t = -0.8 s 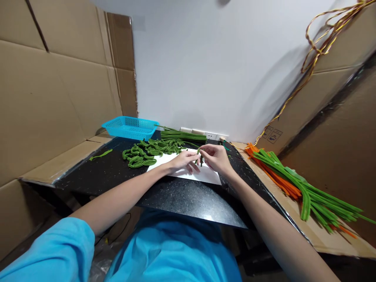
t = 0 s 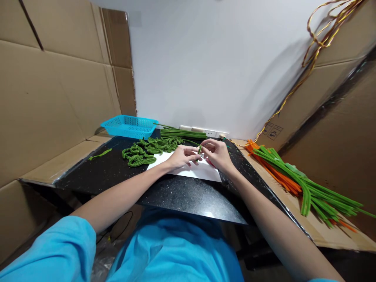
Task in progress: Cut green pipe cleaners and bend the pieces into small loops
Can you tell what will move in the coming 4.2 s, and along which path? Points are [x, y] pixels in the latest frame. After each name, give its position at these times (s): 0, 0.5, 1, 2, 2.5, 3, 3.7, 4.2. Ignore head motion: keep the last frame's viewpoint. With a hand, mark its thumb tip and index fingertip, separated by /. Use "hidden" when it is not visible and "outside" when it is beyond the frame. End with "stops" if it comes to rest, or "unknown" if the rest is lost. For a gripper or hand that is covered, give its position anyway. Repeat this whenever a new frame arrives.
left hand: [203, 156]/[202, 155] [203, 158]/[201, 155] [203, 163]/[200, 162] [202, 163]/[200, 165] [202, 162]/[200, 164] [199, 152]/[198, 149] [195, 153]/[198, 147] [197, 148]/[197, 144]

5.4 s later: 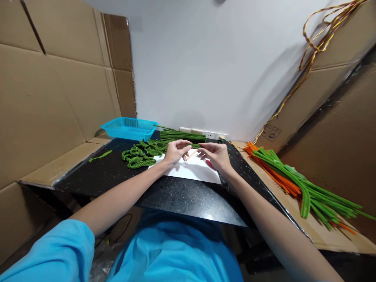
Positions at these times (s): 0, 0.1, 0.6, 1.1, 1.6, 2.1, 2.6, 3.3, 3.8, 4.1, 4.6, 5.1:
right hand: [198, 149]/[198, 145] [198, 149]/[197, 146] [198, 149]/[197, 148] [197, 150]/[197, 147] [199, 149]/[199, 149] [197, 151]/[198, 151] [197, 152]/[198, 154] [197, 152]/[198, 155] [194, 153]/[194, 156] [193, 154]/[192, 154] [195, 151]/[196, 155] [194, 152]/[194, 152]

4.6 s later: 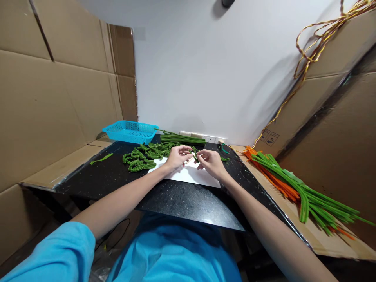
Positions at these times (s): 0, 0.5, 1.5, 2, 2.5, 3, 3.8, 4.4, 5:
left hand: [194, 155]/[193, 150] [195, 156]/[193, 153] [194, 161]/[195, 159] [197, 162]/[195, 160] [199, 164]/[194, 162] [199, 164]/[196, 162] [200, 165]/[196, 163] [199, 160]/[196, 161] [198, 160]/[196, 161]

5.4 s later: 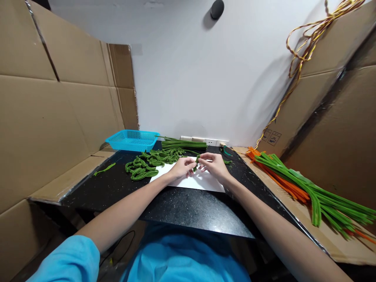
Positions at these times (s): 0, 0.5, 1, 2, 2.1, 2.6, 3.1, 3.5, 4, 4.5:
small red-handled scissors: hidden hidden hidden hidden [208, 165] [209, 157] [204, 158] stops
left hand: [198, 164]/[198, 167] [198, 163]/[197, 163] [200, 163]/[198, 167] [193, 157]/[189, 158] [194, 158]/[190, 159] [196, 156]/[192, 157] [194, 153]/[191, 156] stops

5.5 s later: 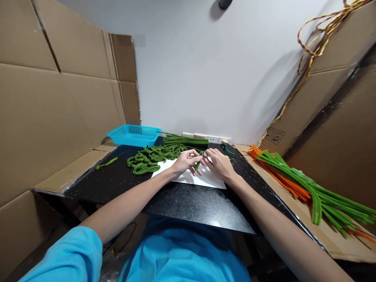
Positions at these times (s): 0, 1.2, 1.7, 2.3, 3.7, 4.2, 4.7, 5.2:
green pipe cleaner: [199, 162] [200, 165] [202, 165] [203, 168] [202, 170] stops
left hand: [205, 157]/[199, 159] [205, 159]/[198, 162] [207, 159]/[200, 162] [208, 163]/[202, 165] [209, 165]/[202, 167] stops
right hand: [203, 157]/[204, 159] [201, 159]/[201, 160] [207, 158]/[209, 155] [207, 163]/[210, 161] [209, 162]/[213, 164] stops

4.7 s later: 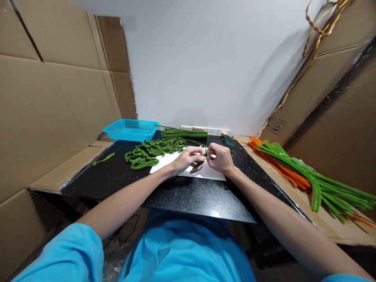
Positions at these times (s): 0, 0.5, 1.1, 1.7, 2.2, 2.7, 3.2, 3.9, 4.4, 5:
green pipe cleaner: [199, 162] [199, 162] [199, 162] [197, 162] [192, 160] [190, 160] [193, 158] [201, 154] [204, 155] [203, 159]
left hand: [209, 158]/[201, 159] [209, 158]/[201, 160] [208, 158]/[201, 159] [206, 156]/[199, 157] [199, 156]/[195, 159] [198, 157]/[193, 160] [200, 152]/[195, 156] [203, 152]/[198, 154] [202, 149]/[197, 151] [204, 150]/[200, 150]
right hand: [208, 156]/[212, 155] [209, 156]/[212, 156] [209, 155]/[212, 156] [208, 154]/[211, 154] [209, 151]/[209, 153] [210, 154]/[208, 155] [210, 151]/[211, 152] [201, 150]/[204, 153] [201, 154]/[206, 156] [202, 162]/[207, 161]

